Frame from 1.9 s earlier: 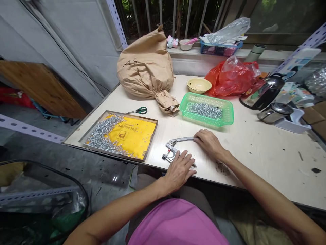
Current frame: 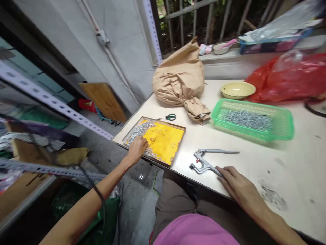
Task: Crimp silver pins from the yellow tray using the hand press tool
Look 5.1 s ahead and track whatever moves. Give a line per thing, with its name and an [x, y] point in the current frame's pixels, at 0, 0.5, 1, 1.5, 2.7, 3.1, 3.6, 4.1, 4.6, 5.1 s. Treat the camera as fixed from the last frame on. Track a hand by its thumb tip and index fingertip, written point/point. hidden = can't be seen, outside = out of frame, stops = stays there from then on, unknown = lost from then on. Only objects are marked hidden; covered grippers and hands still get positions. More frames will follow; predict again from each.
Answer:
silver hand press tool: [210, 163] [210, 155] [209, 155] [206, 160] [208, 163] [215, 163] [216, 163] [208, 156] [201, 158] [206, 156]
silver pin: hidden [201, 159] [200, 160] [200, 169] [200, 169] hidden hidden hidden hidden hidden
left hand: [148, 144]/[149, 145] [204, 159]/[200, 161] [205, 162]/[197, 165] [207, 171]/[197, 174] [202, 166]/[197, 169] [216, 169]/[221, 157] [218, 165]/[215, 161] [222, 175]/[225, 162] [240, 200]/[236, 177] [239, 207]/[230, 187]
right hand: [221, 178]/[216, 168] [229, 166]/[221, 162] [230, 167]/[221, 163] [220, 175]/[215, 147] [220, 171]/[223, 160] [221, 173]/[221, 158] [223, 165]/[225, 165] [225, 159]/[222, 149] [211, 152]/[205, 148] [196, 168]/[193, 174]

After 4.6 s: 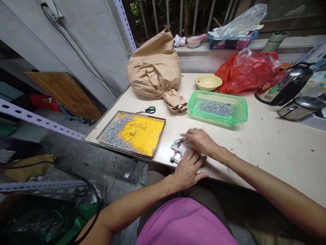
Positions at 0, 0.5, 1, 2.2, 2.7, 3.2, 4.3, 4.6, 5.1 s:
silver hand press tool: [180, 149] [186, 147] [185, 146] [193, 147] [186, 156] [186, 156] [188, 148] stops
left hand: [211, 179]/[208, 161] [211, 185]/[204, 171] [214, 191]/[205, 173] [211, 189]/[209, 168] [124, 135]/[121, 138] [117, 138]/[118, 139] [183, 153]/[179, 157] [182, 155]/[178, 159] [183, 157]/[177, 160]
right hand: [187, 143]/[183, 139] [176, 159]/[174, 165] [174, 163]/[173, 162] [169, 146]/[166, 147] unknown

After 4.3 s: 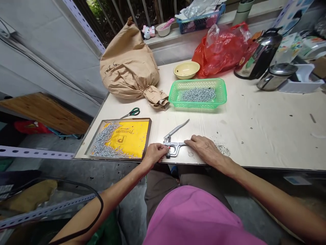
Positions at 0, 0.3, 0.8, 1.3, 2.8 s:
silver hand press tool: [176, 142] [177, 142] [176, 142] [176, 144] [183, 149]
left hand: [170, 148]/[167, 153] [170, 150]/[167, 155] [171, 152]/[167, 156] [171, 155]/[169, 158] [187, 156]/[184, 139]
right hand: [193, 146]/[188, 146] [195, 146]/[188, 145] [190, 143]/[188, 144] [183, 126]/[183, 129] [189, 151]/[186, 143]

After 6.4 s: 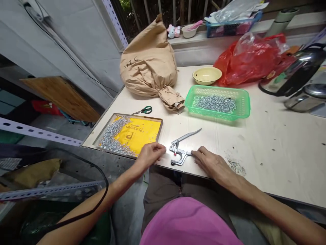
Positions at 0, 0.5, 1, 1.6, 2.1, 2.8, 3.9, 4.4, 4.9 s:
silver hand press tool: [183, 149] [184, 148] [184, 150] [182, 151] [187, 151] [190, 149] [181, 144] [183, 156] [183, 156]
silver pin: [166, 149] [174, 156] [174, 159] [174, 160] hidden hidden hidden hidden hidden
left hand: [165, 149]/[164, 150] [177, 155]/[173, 158] [179, 158]/[173, 162] [179, 159]/[173, 163] [187, 158]/[188, 149] [193, 152]/[189, 150] [205, 173]/[207, 158] [160, 148]/[162, 145] [116, 138]/[118, 140]
right hand: [196, 160]/[192, 156] [205, 157]/[197, 158] [198, 157]/[196, 156] [193, 155]/[189, 139] [193, 155]/[189, 142] [194, 151]/[197, 152] [175, 156]/[175, 158] [188, 124]/[187, 119] unknown

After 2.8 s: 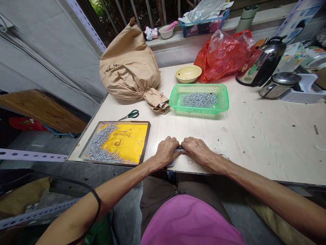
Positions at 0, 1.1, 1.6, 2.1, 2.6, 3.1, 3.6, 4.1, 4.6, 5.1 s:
silver hand press tool: [179, 149] [170, 145] [172, 156] [172, 156] [172, 151] stops
silver pin: hidden hidden hidden hidden [127, 144] [163, 158] [163, 161] [164, 161] [164, 161] [166, 161]
left hand: [181, 152]/[178, 150] [194, 170]/[194, 155] [148, 152]/[151, 149] [104, 148]/[106, 150] [126, 145]/[126, 147] [166, 157]/[162, 162] [165, 162]/[162, 166] [165, 162]/[162, 164] stops
right hand: [183, 150]/[185, 151] [165, 158]/[165, 159] [169, 126]/[168, 120] unknown

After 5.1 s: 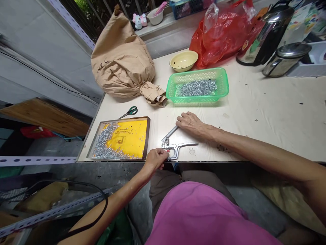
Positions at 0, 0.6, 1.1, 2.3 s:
left hand: [169, 155]/[167, 157] [172, 154]/[169, 157] [172, 153]/[168, 158] [177, 141]/[175, 133]
right hand: [181, 124]/[180, 126] [187, 136]/[190, 131] [189, 149]/[190, 138] [180, 140]/[181, 134]

